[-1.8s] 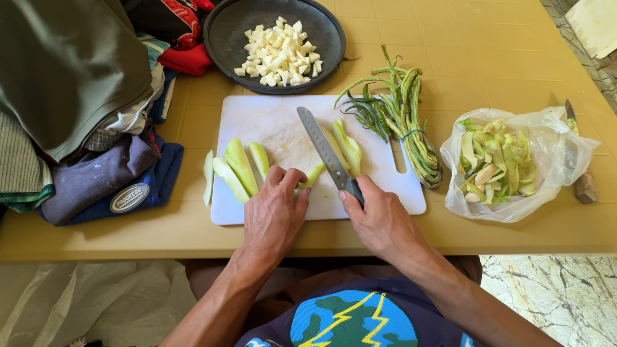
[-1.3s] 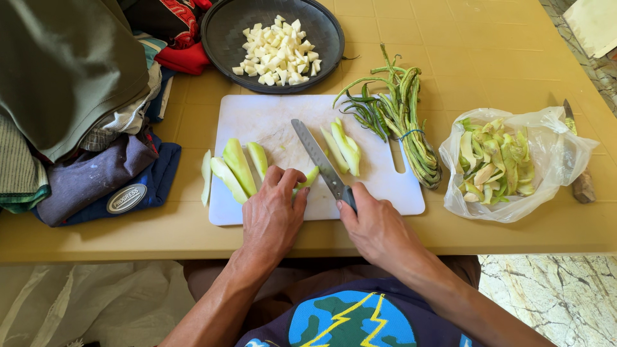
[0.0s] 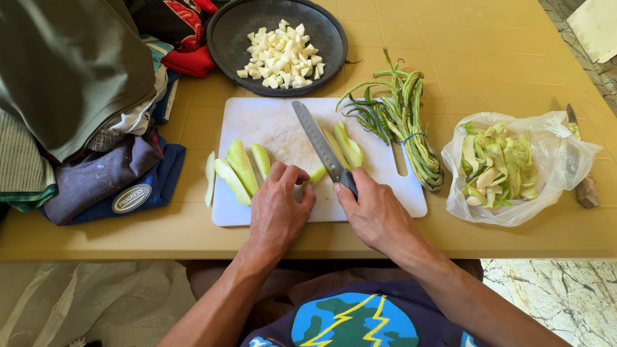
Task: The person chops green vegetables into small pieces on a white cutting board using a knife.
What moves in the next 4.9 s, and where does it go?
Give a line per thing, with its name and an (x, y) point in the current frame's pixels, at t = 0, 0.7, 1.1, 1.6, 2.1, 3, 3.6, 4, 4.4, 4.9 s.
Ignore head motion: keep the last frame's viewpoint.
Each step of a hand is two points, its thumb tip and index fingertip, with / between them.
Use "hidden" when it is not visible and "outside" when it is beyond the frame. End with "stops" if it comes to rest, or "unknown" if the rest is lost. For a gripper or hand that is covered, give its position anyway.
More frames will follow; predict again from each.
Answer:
kitchen knife with black handle: (326, 152) (325, 157) (322, 168) (320, 153) (324, 173) (325, 173) (311, 171) (316, 161) (301, 164) (322, 173)
right hand: (337, 186)/(351, 189) (338, 190)/(349, 194) (337, 202)/(350, 205) (333, 186)/(343, 189) (342, 206)/(354, 211) (342, 205)/(354, 211) (331, 206)/(345, 207) (334, 195)/(348, 200) (324, 202)/(338, 200) (338, 206)/(348, 215)

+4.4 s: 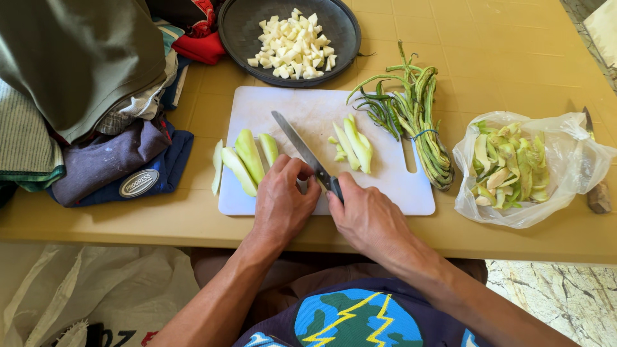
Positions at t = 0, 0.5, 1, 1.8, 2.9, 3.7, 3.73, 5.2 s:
kitchen knife with black handle: (308, 156) (330, 166) (327, 165) (334, 177) (328, 190) (321, 186) (321, 186) (318, 181)
pale green vegetable strip: (345, 145) (345, 145) (345, 145) (345, 145) (345, 145) (346, 135) (346, 135) (286, 122)
left hand: (314, 179)/(308, 174) (314, 175)/(308, 172) (314, 174)/(308, 158) (316, 160)/(312, 155) (347, 168)/(339, 151) (342, 154)/(335, 139) (342, 154)/(335, 139) (283, 147)/(272, 141)
right hand: (331, 195)/(345, 194) (344, 200)/(354, 209) (342, 204)/(353, 190) (351, 216)/(361, 200) (349, 233)/(362, 217) (337, 229)/(358, 217) (337, 229)/(358, 217) (334, 212)/(335, 228)

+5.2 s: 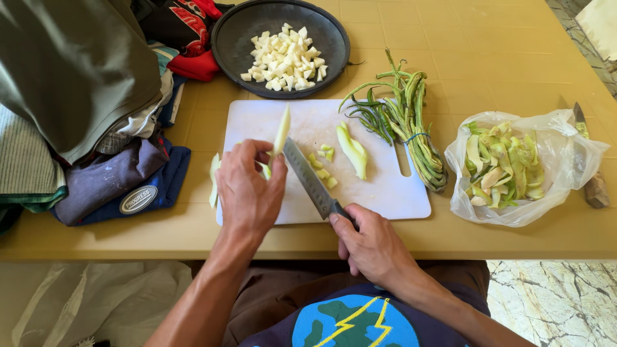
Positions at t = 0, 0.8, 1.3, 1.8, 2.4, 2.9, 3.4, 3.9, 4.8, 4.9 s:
kitchen knife with black handle: (316, 188) (335, 156) (330, 171) (328, 153) (334, 169) (324, 166) (331, 159) (324, 164) (328, 166) (331, 169)
pale green vegetable strip: (281, 133) (307, 172) (305, 176) (310, 177) (309, 175) (307, 176) (312, 172) (309, 175) (312, 170) (311, 170)
left hand: (280, 157)/(269, 151) (300, 191)/(293, 182) (300, 191)/(294, 185) (304, 188)/(298, 183) (307, 185)/(300, 177) (308, 185)/(300, 177) (315, 178)/(304, 173) (307, 185)/(299, 178) (310, 181)/(302, 174) (309, 180)/(301, 173)
right hand: (332, 217)/(335, 233) (351, 189)/(363, 195) (349, 206)/(358, 211) (345, 186)/(355, 194) (348, 198)/(361, 205) (341, 202)/(354, 201) (344, 191)/(357, 195) (343, 202)/(354, 197) (345, 203)/(356, 199) (346, 203)/(358, 202)

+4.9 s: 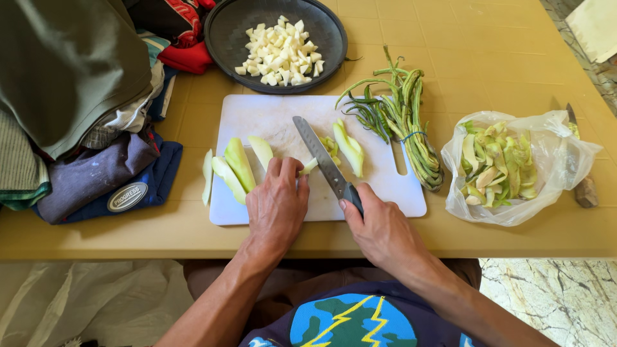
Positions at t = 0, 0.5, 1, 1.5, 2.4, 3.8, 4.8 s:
kitchen knife with black handle: (328, 166) (314, 149) (317, 155) (309, 158) (301, 153) (312, 177) (319, 174)
left hand: (305, 177)/(297, 170) (308, 178)/(300, 171) (305, 178)/(298, 173) (305, 178)/(298, 174) (305, 179)/(297, 174) (327, 171)/(323, 168) (360, 155)/(345, 155)
right hand: (343, 201)/(355, 199) (328, 185)/(342, 182) (333, 190)/(346, 187) (328, 194)/(342, 191) (321, 192)/(336, 188) (334, 218)/(347, 207) (336, 210)/(344, 197)

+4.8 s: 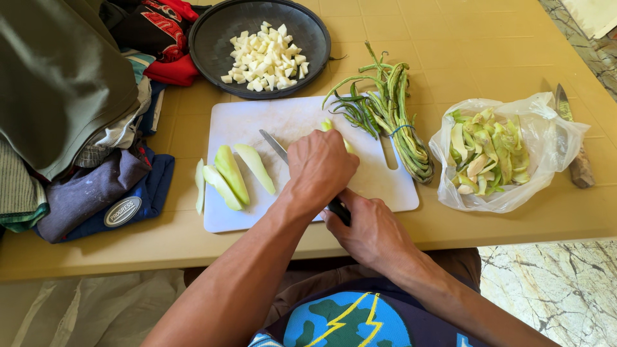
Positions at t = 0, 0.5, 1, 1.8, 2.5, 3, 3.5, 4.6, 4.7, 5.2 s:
kitchen knife with black handle: (307, 177) (323, 166) (316, 167) (322, 164) (306, 156) (320, 164) (306, 162) (312, 171) (317, 170) (307, 155)
pale green vegetable strip: (335, 138) (281, 133) (295, 171) (295, 168) (291, 182) (291, 183) (289, 184) (292, 185) stops
left hand: (347, 156)/(333, 157) (285, 150)/(278, 160) (293, 190)/(285, 185) (314, 192)/(286, 175) (288, 204)/(272, 191) (288, 203)/(275, 191) (287, 202)/(275, 188) (289, 200)/(282, 184) (290, 199)/(284, 183) (293, 193)/(287, 179)
right hand: (325, 213)/(334, 199) (334, 200)/(345, 204) (327, 204)/(337, 210) (334, 199)/(344, 200) (323, 186)/(337, 187) (336, 194)/(350, 198) (325, 194)/(337, 192) (334, 206)/(348, 203) (336, 200)/(349, 202) (325, 188)/(340, 186)

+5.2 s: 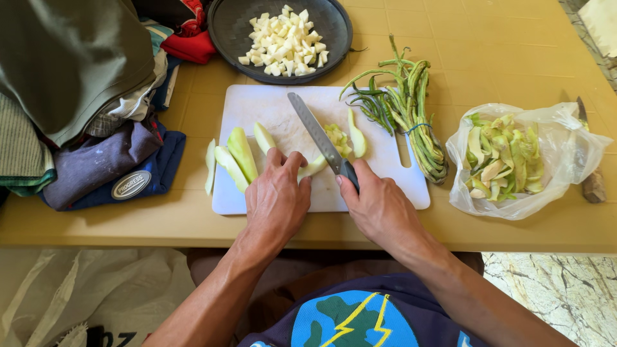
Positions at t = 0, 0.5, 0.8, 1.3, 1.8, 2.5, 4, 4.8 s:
kitchen knife with black handle: (324, 144) (332, 151) (318, 145) (330, 156) (315, 156) (320, 147) (322, 146) (327, 146)
right hand: (340, 178)/(354, 178) (345, 181)/(356, 184) (335, 178)/(349, 179) (346, 186)/(359, 189) (336, 193)/(348, 188) (337, 180)/(350, 178) (337, 181)/(352, 185) (344, 182)/(356, 184)

